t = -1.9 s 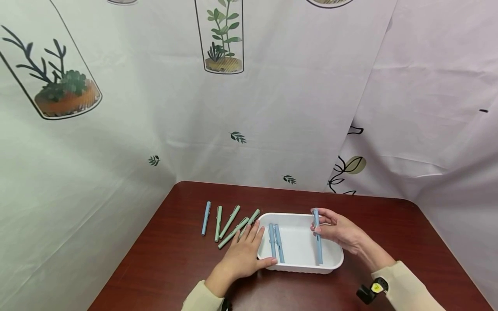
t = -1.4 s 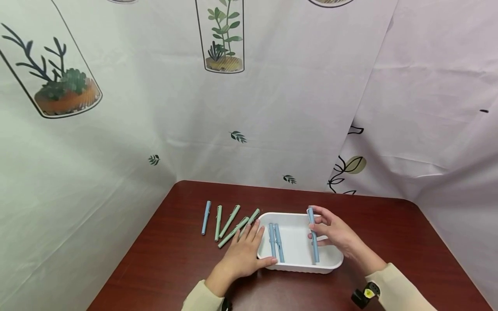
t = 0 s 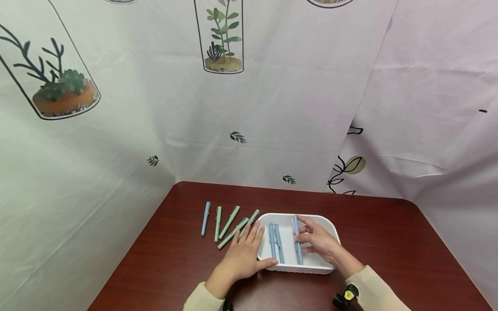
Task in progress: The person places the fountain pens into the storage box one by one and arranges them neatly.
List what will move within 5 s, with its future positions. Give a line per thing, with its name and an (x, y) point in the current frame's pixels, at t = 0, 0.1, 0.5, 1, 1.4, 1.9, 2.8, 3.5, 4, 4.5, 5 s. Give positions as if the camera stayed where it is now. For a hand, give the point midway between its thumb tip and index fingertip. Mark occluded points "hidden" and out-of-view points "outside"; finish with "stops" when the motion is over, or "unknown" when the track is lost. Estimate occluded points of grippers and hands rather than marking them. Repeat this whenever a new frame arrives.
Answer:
blue fountain pen: (298, 240) (297, 241) (294, 242) (290, 243) (288, 243) stops
right hand: (294, 230) (293, 231) (290, 234) (286, 236) (284, 239) (282, 242) (299, 235) (323, 237) (326, 247) (324, 250) (323, 251)

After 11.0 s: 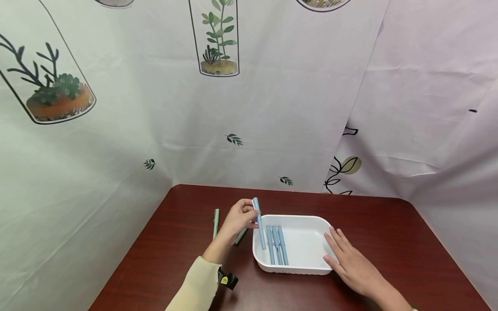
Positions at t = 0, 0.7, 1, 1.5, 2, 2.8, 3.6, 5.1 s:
blue fountain pen: (260, 224) (280, 231) (287, 234) (299, 237) (306, 241) (317, 244) (318, 245) (314, 248)
left hand: (254, 210) (274, 216) (283, 220) (295, 222) (303, 227) (314, 236) (315, 239) (305, 230)

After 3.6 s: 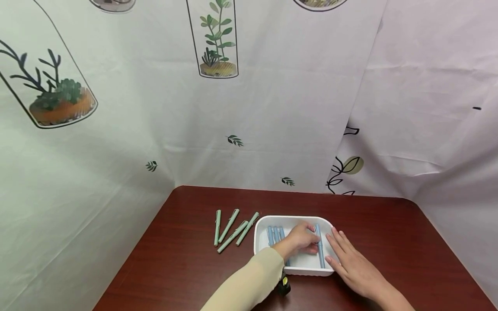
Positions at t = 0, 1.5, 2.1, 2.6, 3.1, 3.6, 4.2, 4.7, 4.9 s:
left hand: (317, 240) (306, 230) (280, 221) (250, 216) (225, 209) (211, 212) (206, 217) (208, 220) (210, 223)

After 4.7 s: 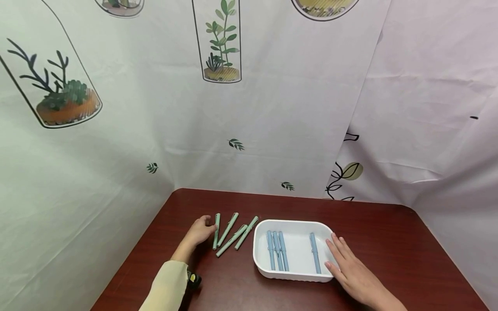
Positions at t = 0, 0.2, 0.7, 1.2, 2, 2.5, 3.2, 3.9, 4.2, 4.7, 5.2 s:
green fountain pen: (216, 231) (216, 231) (218, 231) (214, 231) (213, 224) (213, 223) (226, 226) (249, 230) (257, 232) (269, 228) (280, 229)
left hand: (208, 223) (209, 225) (210, 227) (209, 230) (209, 223) (211, 222) (224, 227) (248, 232) (256, 236) (269, 232) (280, 233)

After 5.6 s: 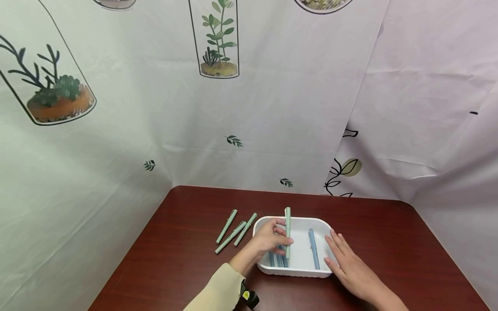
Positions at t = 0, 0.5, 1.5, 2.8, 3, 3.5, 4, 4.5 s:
green fountain pen: (288, 232) (295, 237) (304, 243) (308, 247) stops
left hand: (288, 237) (295, 241) (305, 247) (309, 257) (310, 258) (309, 259) (308, 258) (304, 250)

